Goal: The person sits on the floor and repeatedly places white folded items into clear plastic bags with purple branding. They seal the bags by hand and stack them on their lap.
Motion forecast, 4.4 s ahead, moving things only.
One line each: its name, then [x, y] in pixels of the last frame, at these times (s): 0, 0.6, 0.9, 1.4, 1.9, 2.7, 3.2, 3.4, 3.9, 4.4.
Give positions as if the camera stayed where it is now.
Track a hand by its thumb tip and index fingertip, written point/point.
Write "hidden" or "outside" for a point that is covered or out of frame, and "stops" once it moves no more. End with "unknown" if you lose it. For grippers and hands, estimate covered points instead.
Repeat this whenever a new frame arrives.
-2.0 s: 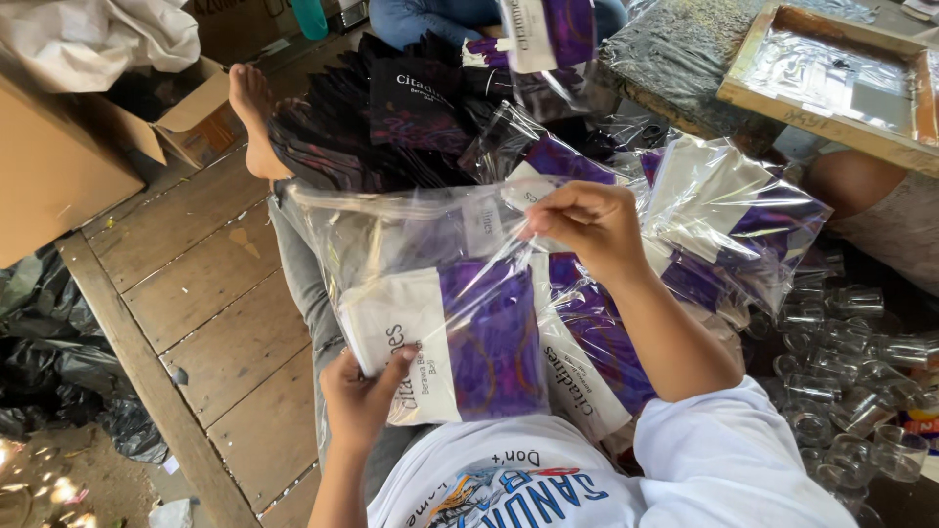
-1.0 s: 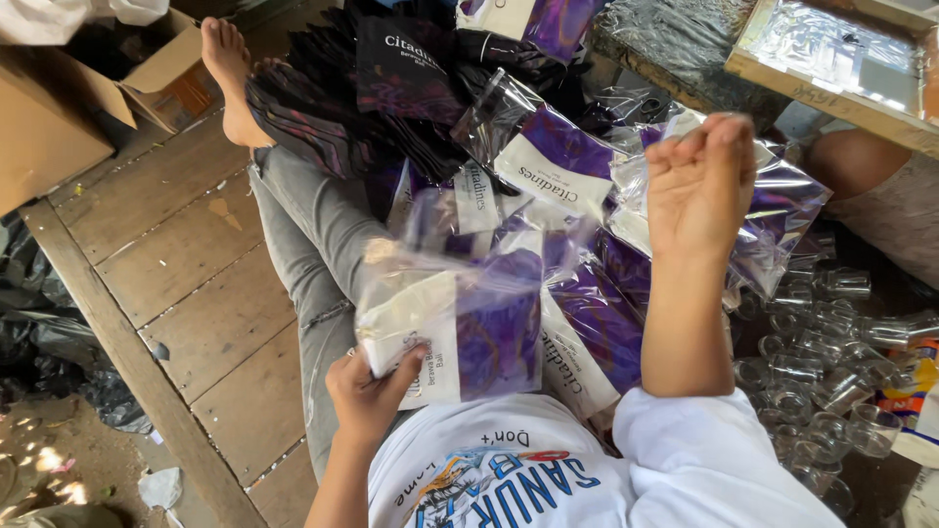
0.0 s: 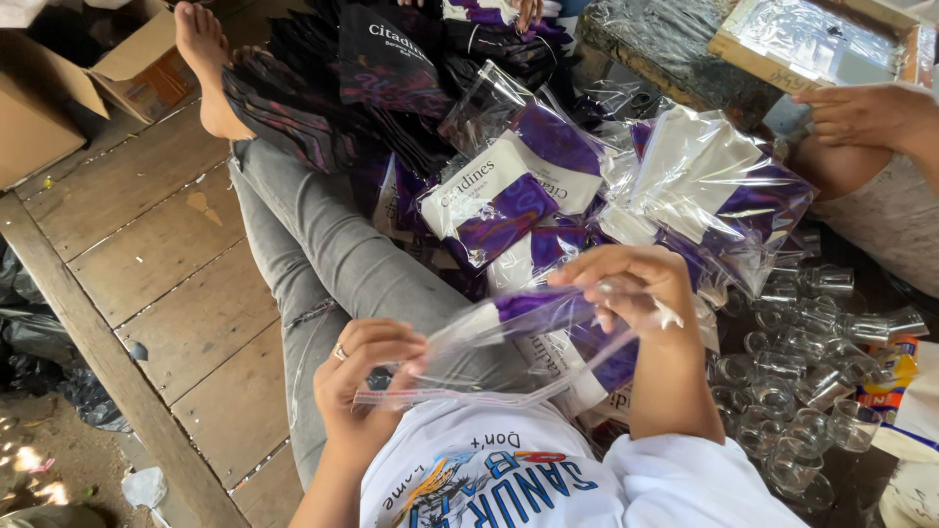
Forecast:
white and purple pouch in clear plastic bag: [491, 334] [347, 253] [371, 265] [374, 276] [364, 259] [347, 252] [345, 254] [346, 257] [363, 253] [345, 261]
left hand: [422, 357]/[422, 356] [269, 287]/[255, 290] [350, 375]/[351, 375] [364, 323]/[352, 298] [365, 324]/[351, 299] [370, 345]/[356, 313] [379, 354]/[359, 312] [381, 358]/[360, 312] [382, 351]/[358, 305] [375, 358]/[359, 315]
right hand: [589, 295]/[579, 288] [416, 203]/[411, 200] [473, 305]/[464, 306] [410, 283]/[408, 249] [421, 283]/[425, 232] [443, 291]/[428, 257] [492, 283]/[484, 268] [447, 281]/[450, 254] [480, 303]/[475, 276] [441, 297]/[426, 288]

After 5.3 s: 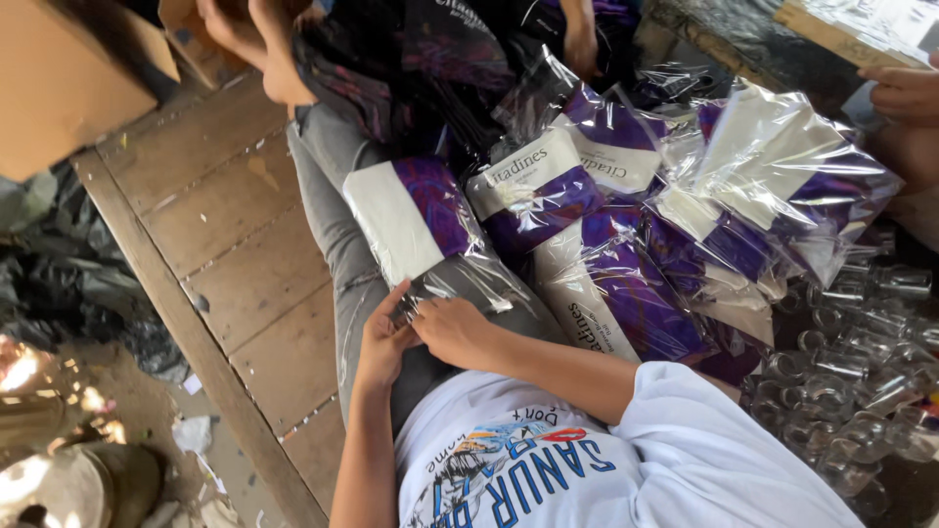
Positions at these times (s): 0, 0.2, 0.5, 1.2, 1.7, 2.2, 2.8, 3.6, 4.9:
white and purple pouch in clear plastic bag: [412, 223] [407, 221] [404, 222] [418, 215] [415, 224] [418, 224] [424, 244] [429, 248] [431, 252]
left hand: [417, 325]/[403, 285] [414, 323]/[399, 285] [419, 321]/[402, 280] [406, 312]/[397, 274] [391, 320]/[400, 293] [389, 304]/[393, 300] [387, 326]/[384, 330] [371, 302]/[373, 308] [424, 285]/[401, 288]
right hand: [428, 334]/[427, 331] [428, 333]/[429, 331] [441, 339]/[441, 336] [648, 363]/[654, 365] [548, 270]/[558, 263] [492, 277]/[494, 278] [505, 299]/[503, 302] [503, 239]/[499, 253] [438, 304]/[427, 288]

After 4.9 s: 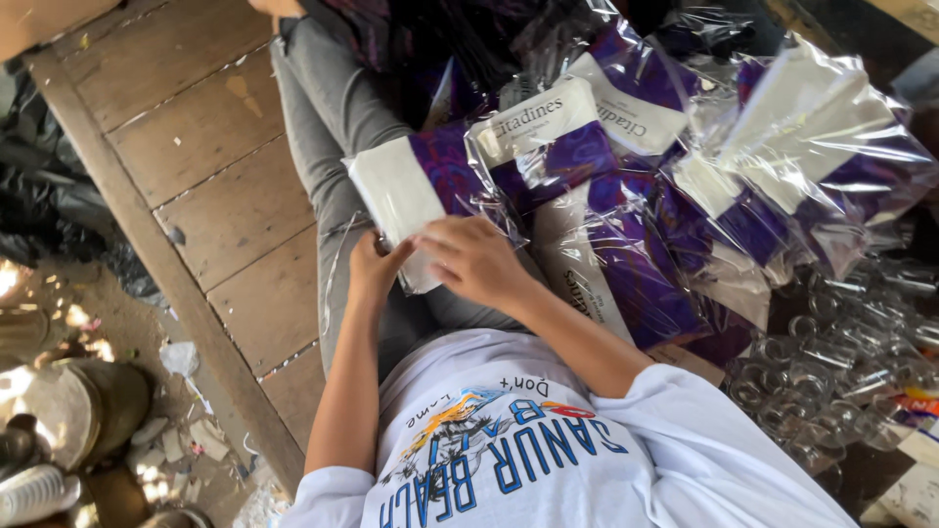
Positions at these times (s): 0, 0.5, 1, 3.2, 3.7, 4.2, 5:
white and purple pouch in clear plastic bag: [425, 198] [414, 206] [398, 208] [601, 124] [601, 124] [601, 124] [595, 131]
left hand: [414, 237]/[390, 237] [393, 237]/[393, 246] [381, 244]/[384, 250] unknown
right hand: [426, 260]/[416, 243] [471, 227]/[494, 180] [462, 273]/[478, 187] outside/[913, 4] outside/[892, 5] [911, 16]/[917, 16] [630, 175]/[645, 184]

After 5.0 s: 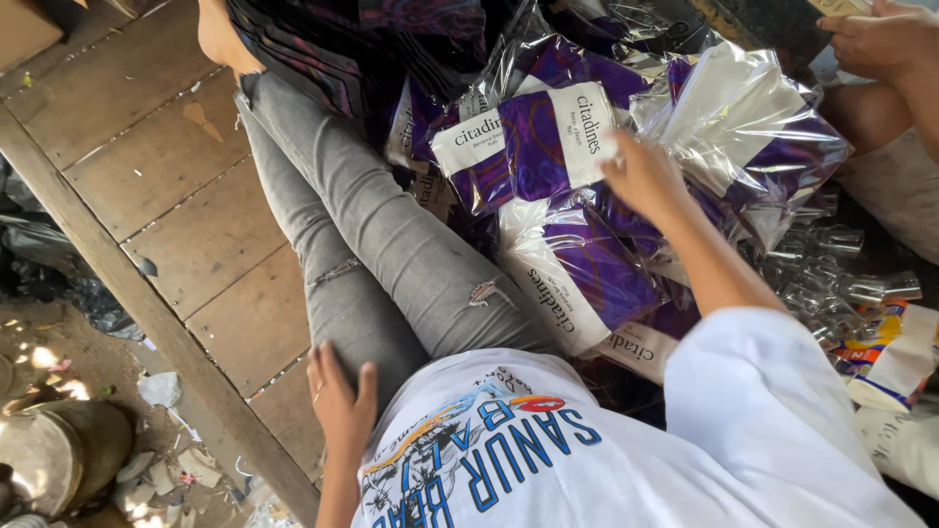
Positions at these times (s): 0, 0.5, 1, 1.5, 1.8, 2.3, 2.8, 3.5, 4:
white and purple pouch in clear plastic bag: [558, 139] [546, 85] [466, 177] stops
white and purple pouch in clear plastic bag: [475, 161] [475, 161] [532, 150] [563, 114] [621, 53] [469, 308] [343, 139] [401, 205] [390, 207]
left hand: [368, 369]/[327, 346] [405, 349]/[371, 314] [406, 352]/[372, 316] [403, 353]/[375, 319] [372, 332]/[363, 305] [394, 335]/[363, 319] [279, 236]/[274, 223] [360, 292]/[339, 286] [375, 315]/[371, 292]
right hand: [595, 178]/[610, 185] [581, 115]/[611, 66] [532, 160]/[572, 152] [550, 135]/[565, 102] [596, 132]/[597, 119] [528, 241]/[531, 202] [437, 166]/[443, 159] [464, 220]/[462, 195] [442, 233]/[448, 187]

